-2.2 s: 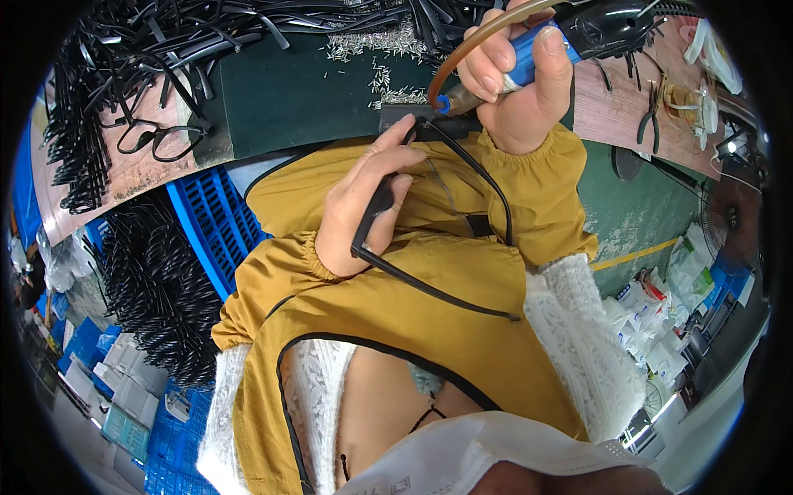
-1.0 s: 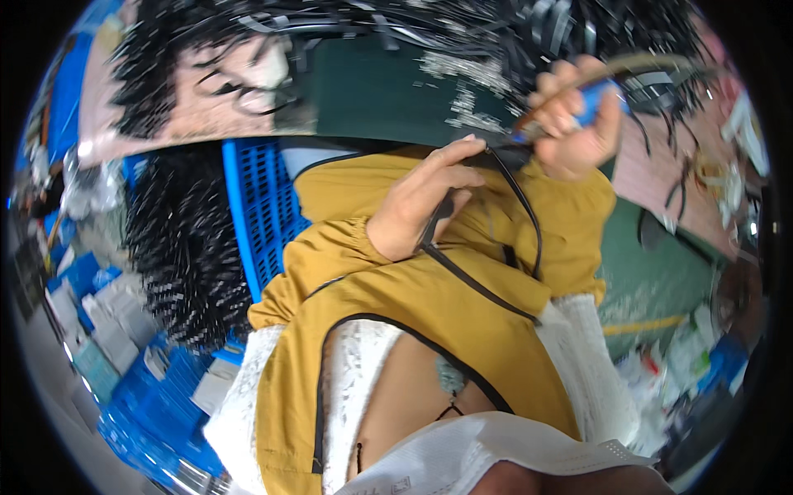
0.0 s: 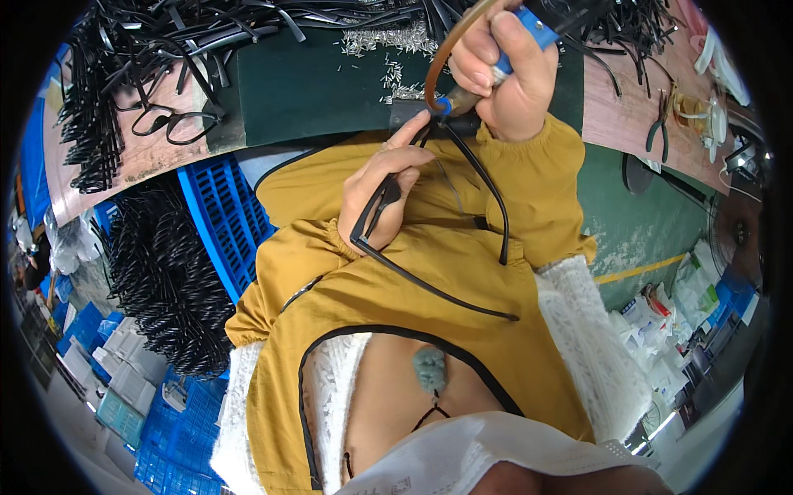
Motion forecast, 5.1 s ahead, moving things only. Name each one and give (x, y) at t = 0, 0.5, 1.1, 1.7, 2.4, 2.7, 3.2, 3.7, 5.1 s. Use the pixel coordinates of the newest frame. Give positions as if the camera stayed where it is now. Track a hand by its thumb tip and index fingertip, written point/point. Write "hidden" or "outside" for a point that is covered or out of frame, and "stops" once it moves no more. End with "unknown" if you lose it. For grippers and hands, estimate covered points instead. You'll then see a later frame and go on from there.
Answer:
blue and black electric screwdriver: (520, 43) (525, 41) (582, 75) (615, 52) (603, 46) (604, 44) (625, 69) stops
black eyeglasses frame: (389, 188) (388, 188) (401, 180) (127, 188) hidden hidden hidden hidden hidden
black eyeglasses frame: hidden hidden hidden hidden hidden hidden hidden (284, 95) (314, 130)
left hand: (419, 167)/(424, 156) (416, 164)/(422, 156) (422, 156)/(430, 150) (153, 179)/(131, 172) (166, 51)/(156, 54) unknown
right hand: outside outside (561, 45)/(528, 41) (605, 39)/(591, 29) (599, 34)/(581, 22) (582, 27)/(568, 13) (616, 24)/(619, 30) (684, 109)/(681, 105) outside

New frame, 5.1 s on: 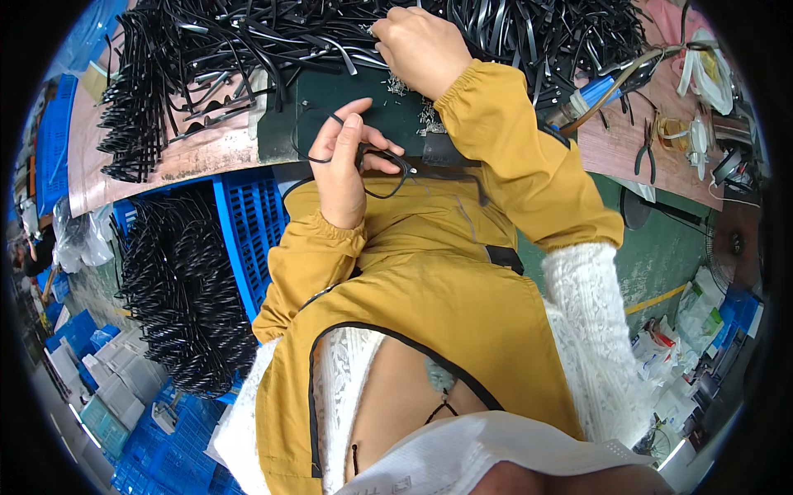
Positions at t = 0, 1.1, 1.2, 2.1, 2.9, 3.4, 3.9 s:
blue and black electric screwdriver: (598, 93) (598, 93) (598, 93) (601, 102) (545, 118) (527, 106) (544, 73)
black eyeglasses frame: (359, 151) (432, 206) (434, 204) (404, 162) (441, 212) (444, 212) (404, 149)
black eyeglass temple arm: hidden (435, 282) (440, 280) (415, 289) (346, 246) (347, 246) (432, 238)
black eyeglass temple arm: hidden (465, 120) (463, 124) (380, 77) (407, 121) (408, 119) (502, 184)
left hand: (346, 117)/(369, 104) (441, 177)/(468, 177) (443, 174)/(467, 181) (409, 120)/(428, 110) (452, 172)/(466, 173) (450, 173)/(470, 177) (432, 157)/(431, 140)
right hand: (372, 26)/(373, 14) (454, 139)/(453, 135) (453, 136)/(451, 132) (624, 97)/(605, 67) (572, 124)/(547, 92) (543, 104)/(524, 96) (576, 44)/(552, 38)

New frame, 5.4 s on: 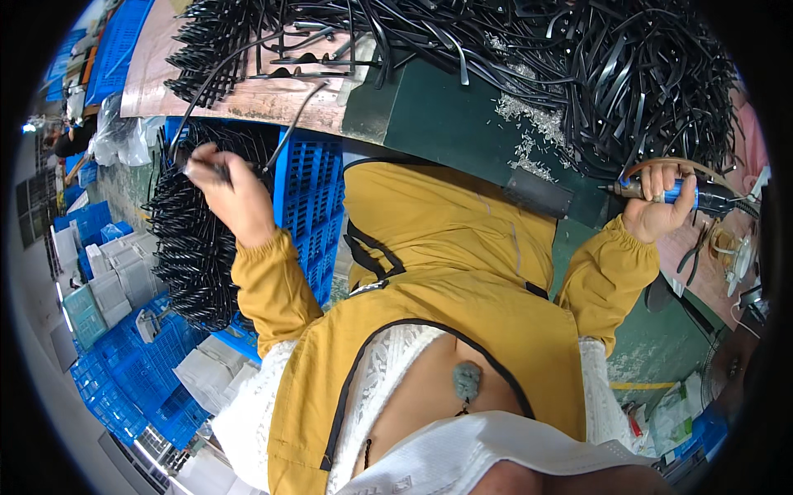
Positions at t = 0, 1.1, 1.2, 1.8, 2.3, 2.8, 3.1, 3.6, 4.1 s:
black eyeglasses frame: hidden hidden hidden hidden outside (548, 95) (471, 112) (447, 154) (479, 157)
black eyeglass temple arm: hidden hidden hidden hidden (707, 228) (548, 158) (576, 165) (530, 120) (639, 236)
left hand: (236, 148)/(222, 140) outside outside unknown
right hand: (695, 175)/(682, 162) (626, 111)/(633, 114) (630, 109)/(633, 115) (678, 190)/(671, 191) (683, 160)/(679, 124) (549, 107)/(523, 120) (602, 122)/(582, 139) (534, 125)/(513, 126) (580, 184)/(566, 166)

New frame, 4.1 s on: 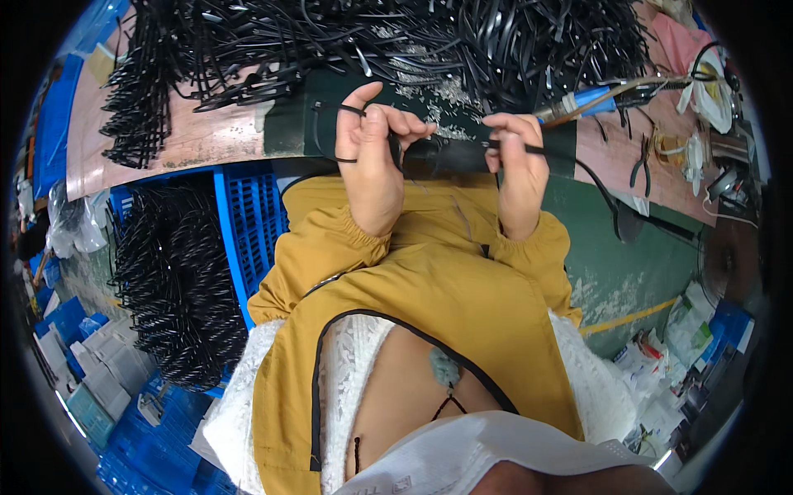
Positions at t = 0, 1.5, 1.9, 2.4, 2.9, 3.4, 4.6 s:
blue and black electric screwdriver: (593, 100) (593, 100) (593, 100) (593, 100) (593, 100) (592, 97) (548, 131)
black eyeglasses frame: (389, 136) (341, 151) (342, 153) (433, 207) (436, 206) (450, 175) (443, 214)
black eyeglass temple arm: (567, 157) (443, 183) (441, 191) (425, 291) (441, 286) (448, 301) (346, 240)
black eyeglass temple arm: hidden hidden hidden (499, 131) (474, 128) (432, 110) (414, 125)
left hand: (373, 111)/(380, 87) (342, 126)/(356, 117) (320, 114)/(365, 116) (443, 178)/(467, 181) (446, 180)/(470, 184) (461, 134)/(455, 117) (458, 175)/(477, 178)
right hand: (493, 130)/(475, 119) outside outside (473, 138)/(475, 130) (460, 134)/(463, 130) (623, 103)/(616, 88) (554, 131)/(537, 114)

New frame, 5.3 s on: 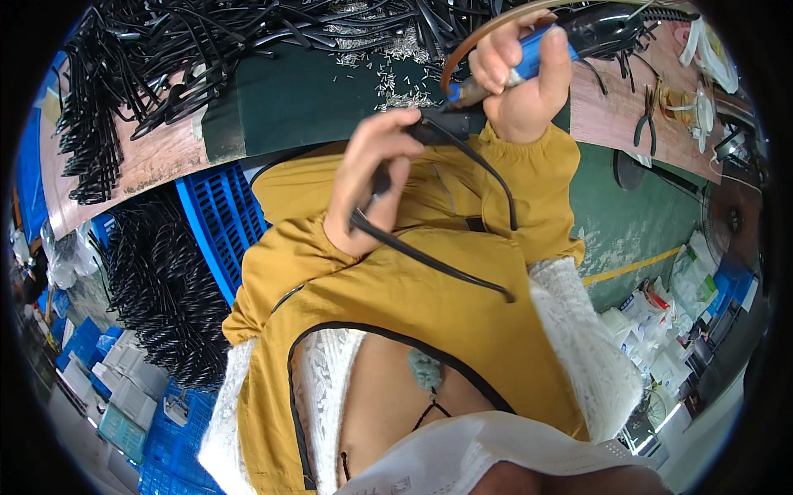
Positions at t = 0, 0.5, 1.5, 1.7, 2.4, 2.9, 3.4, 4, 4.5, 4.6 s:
blue and black electric screwdriver: (535, 52) (494, 52) (585, 45) (591, 53) stops
black eyeglasses frame: (379, 181) (375, 196) hidden hidden hidden hidden hidden hidden hidden hidden
black eyeglasses frame: hidden hidden hidden hidden hidden (400, 69) (369, 158) (317, 136) (309, 142) (307, 136)
black eyeglass temple arm: (434, 262) (431, 287) hidden hidden hidden hidden hidden hidden hidden hidden
black eyeglass temple arm: (481, 161) (467, 172) hidden hidden hidden hidden hidden hidden hidden hidden
black eyeglass temple arm: hidden hidden hidden hidden hidden (517, 101) (494, 87) (456, 132) (411, 171) (411, 175)
left hand: (401, 150)/(412, 136) (404, 169)/(412, 156) (137, 116)/(105, 111) (171, 79)/(183, 73) unknown
right hand: (571, 26)/(530, 8) (516, 14)/(485, 9) (612, 48)/(583, 20) (576, 9)/outside (679, 53)/(673, 41) (494, 100)/(484, 93) (440, 101)/(442, 90) (421, 123)/(398, 89) outside outside

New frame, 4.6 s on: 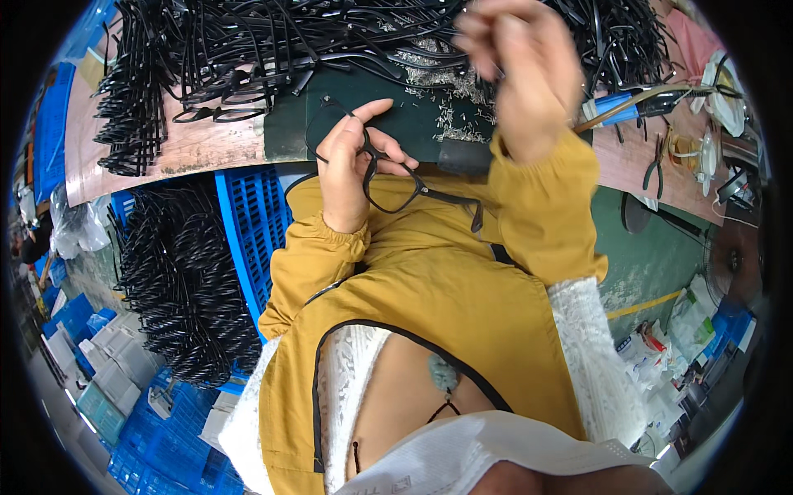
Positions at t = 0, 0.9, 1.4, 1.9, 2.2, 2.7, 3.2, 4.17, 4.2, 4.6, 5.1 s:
blue and black electric screwdriver: (615, 108) (615, 108) (615, 108) (576, 92) (571, 144) (549, 159) (563, 160) (576, 113) (572, 115) (572, 117) (581, 123)
black eyeglasses frame: (369, 151) (450, 217) (460, 185) (449, 205) (460, 222) (455, 224) (453, 224) (448, 177) (450, 181) (448, 219) (462, 219)
black eyeglass temple arm: (458, 199) (460, 240) (442, 244) (450, 224) (442, 229) (439, 232) (437, 231) (505, 229) (505, 240) (485, 303) (498, 303)
black eyeglass temple arm: hidden (493, 122) (461, 115) (428, 108) (425, 114) (420, 124) (420, 120) (489, 175) (492, 177) (520, 204) (526, 208)
left hand: (354, 116)/(389, 106) (465, 184)/(489, 187) (467, 138)/(474, 120) (452, 167)/(473, 174) (473, 180)/(481, 183) (467, 181)/(472, 188) (466, 180)/(471, 188) (459, 165)/(456, 142) (462, 168)/(460, 150) (453, 204)/(476, 184) (460, 209)/(490, 186)
right hand: (501, 26)/(480, 9) (476, 140)/(479, 134) (640, 110)/(635, 94) (619, 74)/(593, 51) (597, 149)/(570, 111) (583, 174)/(539, 135) (585, 167)/(566, 136) (610, 100)/(581, 78) (605, 98)/(575, 74) (599, 96)/(569, 65) (598, 106)/(572, 78)

